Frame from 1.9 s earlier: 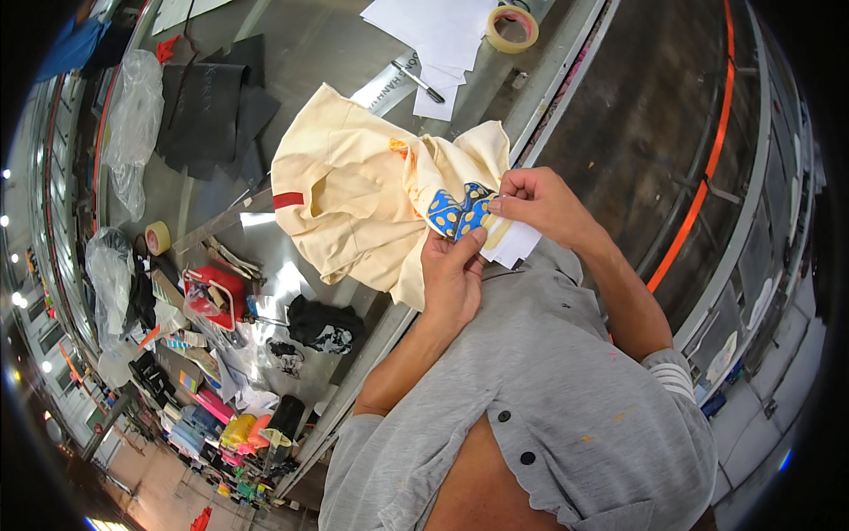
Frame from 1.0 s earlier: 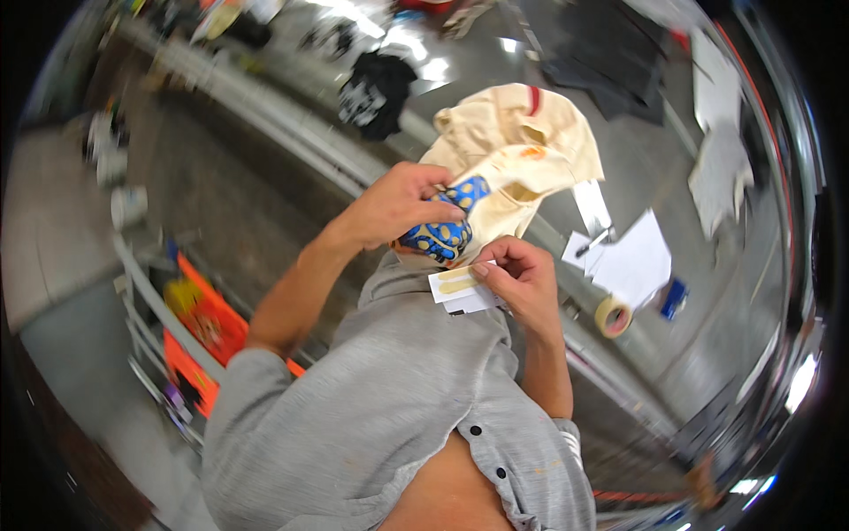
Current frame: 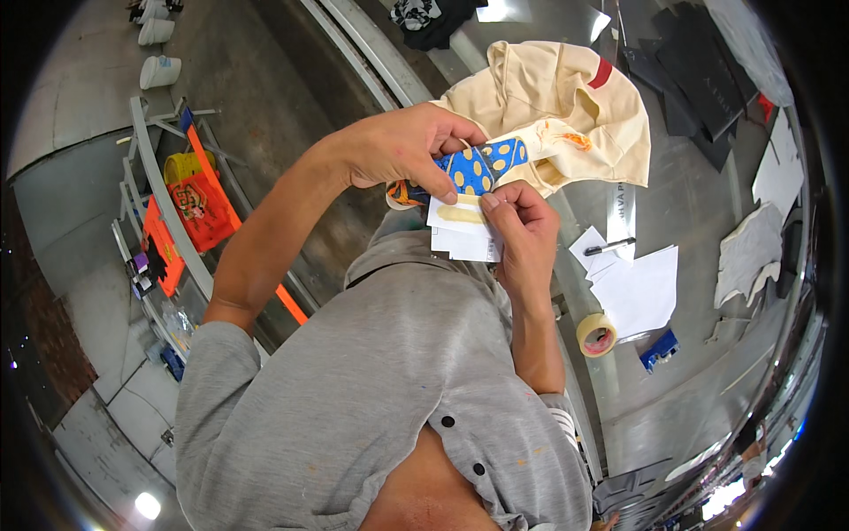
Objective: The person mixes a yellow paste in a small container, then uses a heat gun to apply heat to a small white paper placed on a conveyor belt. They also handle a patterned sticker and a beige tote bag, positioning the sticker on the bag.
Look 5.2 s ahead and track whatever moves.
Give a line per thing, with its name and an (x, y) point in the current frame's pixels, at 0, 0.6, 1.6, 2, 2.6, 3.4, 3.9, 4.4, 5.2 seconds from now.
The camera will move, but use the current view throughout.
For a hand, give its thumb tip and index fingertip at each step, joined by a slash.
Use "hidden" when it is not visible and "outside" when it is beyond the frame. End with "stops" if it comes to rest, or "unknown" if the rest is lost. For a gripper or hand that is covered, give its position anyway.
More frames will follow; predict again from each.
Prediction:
beige cloth bag with blue and orange print: (544, 122) (537, 132) (535, 130) stops
small white paper with yellow paste swatch: (463, 227) (442, 224) (434, 228) (435, 228) (382, 167) stops
left hand: (454, 203)/(489, 166) (455, 170)/(462, 167) (451, 195)/(462, 172) (451, 198)/(460, 166) (399, 158)/(414, 137) (401, 159)/(418, 139) (401, 158)/(416, 138) (406, 154)/(418, 140) (415, 152)/(416, 145)
right hand: (487, 196)/(488, 204) (473, 216)/(474, 226) (465, 219)/(469, 227) (464, 219)/(470, 226) (404, 170)/(412, 160) (426, 145)/(422, 160) (412, 167)/(417, 167) (409, 169)/(417, 168) (404, 176)/(408, 182)

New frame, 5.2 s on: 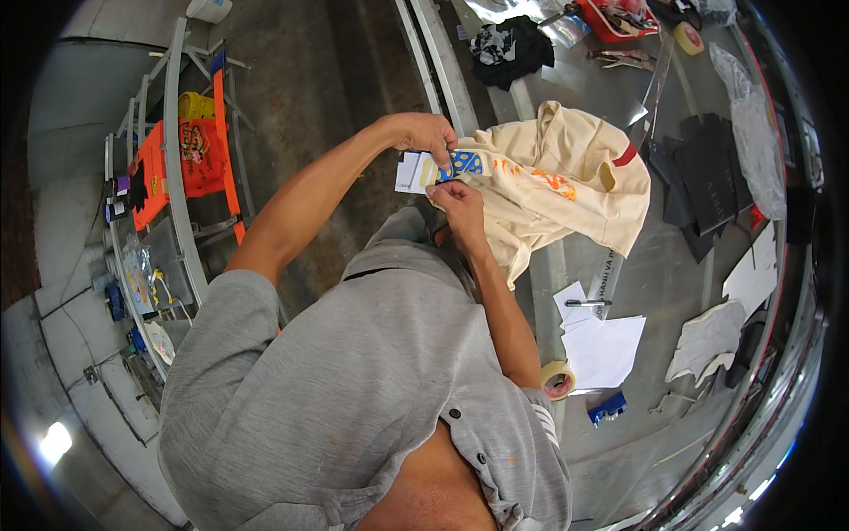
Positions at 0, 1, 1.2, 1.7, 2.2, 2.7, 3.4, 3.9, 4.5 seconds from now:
beige cloth bag with blue and orange print: (553, 182) (556, 182) (557, 182) (574, 182) stops
small white paper with yellow paste swatch: (415, 173) (413, 173) (416, 174) (439, 211) stops
left hand: (447, 169)/(449, 163) (434, 167)/(449, 162) (440, 168)/(453, 161) (475, 200)/(498, 181) stops
right hand: (431, 187)/(432, 194) (429, 187)/(430, 194) (431, 190)/(432, 198) (464, 241)/(466, 242) (468, 237)/(466, 238) (468, 234)/(464, 236) stops

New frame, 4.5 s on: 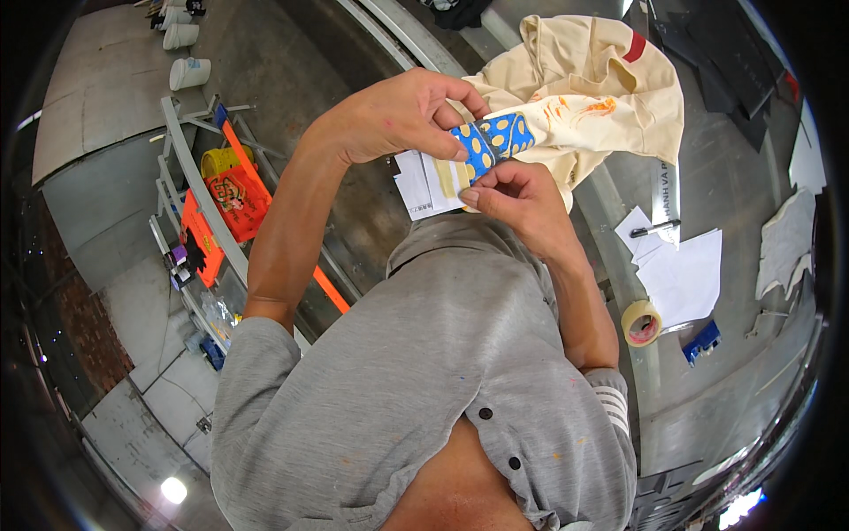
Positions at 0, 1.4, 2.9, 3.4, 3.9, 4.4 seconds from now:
beige cloth bag with blue and orange print: (578, 102) (572, 101) (592, 100) (601, 82) (601, 76) (636, 74)
small white paper with yellow paste swatch: (430, 182) (424, 171) (493, 155) (655, 160) (627, 162) (625, 147)
left hand: (464, 157)/(485, 127) (454, 143)/(474, 111) (513, 124)/(528, 103) (665, 127)/(675, 113) (636, 128)/(644, 118) (638, 107)/(640, 114)
right hand: (468, 196)/(472, 199) (460, 178)/(463, 184) (521, 160)/(518, 167) (680, 160)/(674, 168) (649, 167)/(646, 175) (644, 153)/(638, 155)

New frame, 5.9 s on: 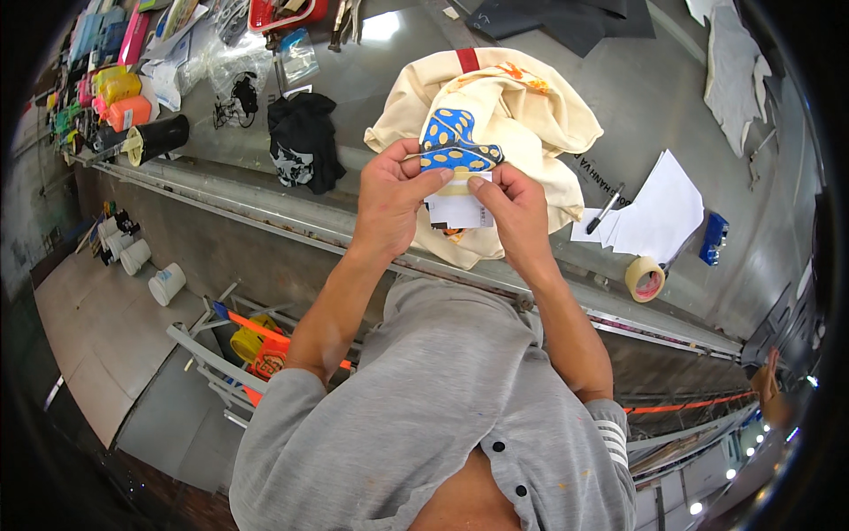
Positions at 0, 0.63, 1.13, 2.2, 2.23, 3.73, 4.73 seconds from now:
beige cloth bag with blue and orange print: (480, 139) (476, 142) (471, 149) (482, 160) (481, 157) (486, 163) (470, 173)
small white paper with yellow paste swatch: (460, 202) (459, 206) (448, 217) (500, 205) (503, 207) (505, 237) (490, 248)
left hand: (448, 170)/(438, 146) (449, 172)/(443, 149) (449, 180)/(445, 154) (509, 177)/(516, 156) (510, 180)/(517, 160) (497, 181)/(493, 167) (364, 335)/(367, 330)
right hand: (473, 181)/(483, 198) (476, 183)/(487, 200) (490, 187)/(500, 186) (572, 186)/(575, 181) (568, 196)/(571, 189) (522, 235)/(526, 215) (459, 303)/(461, 299)

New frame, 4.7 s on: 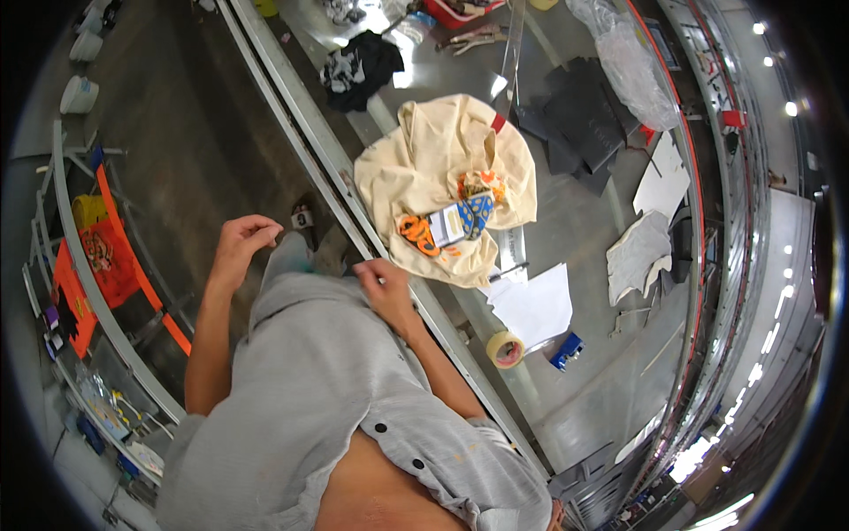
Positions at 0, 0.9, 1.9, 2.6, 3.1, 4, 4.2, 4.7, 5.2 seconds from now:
right hand: (366, 271)/(367, 271) (184, 155)/(195, 153) outside outside outside outside outside stops

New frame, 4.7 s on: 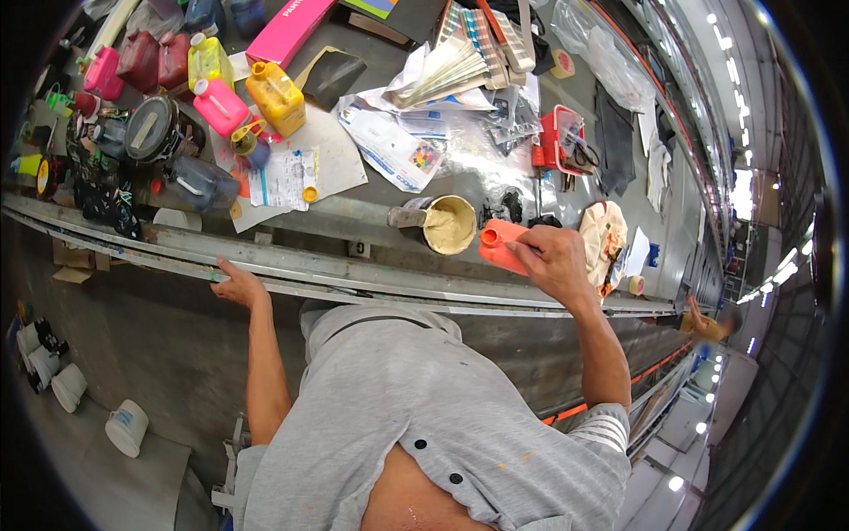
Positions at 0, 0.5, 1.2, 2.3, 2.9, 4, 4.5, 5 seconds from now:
orange pigment jug: (507, 247) (495, 246) (488, 246) (520, 201) (287, 156) (306, 151) stops
golden yellow pigment jug: (276, 98) (276, 98) (276, 98) (276, 98) (276, 98) (519, 108) (530, 253) (487, 249)
right hand: (517, 245)/(524, 246) (511, 242)/(521, 246) (509, 240)/(517, 239) (611, 191)/(603, 196) (322, 143)/(333, 143) (570, 108)/(572, 109) (538, 238)/(547, 240) (496, 244)/(508, 247)

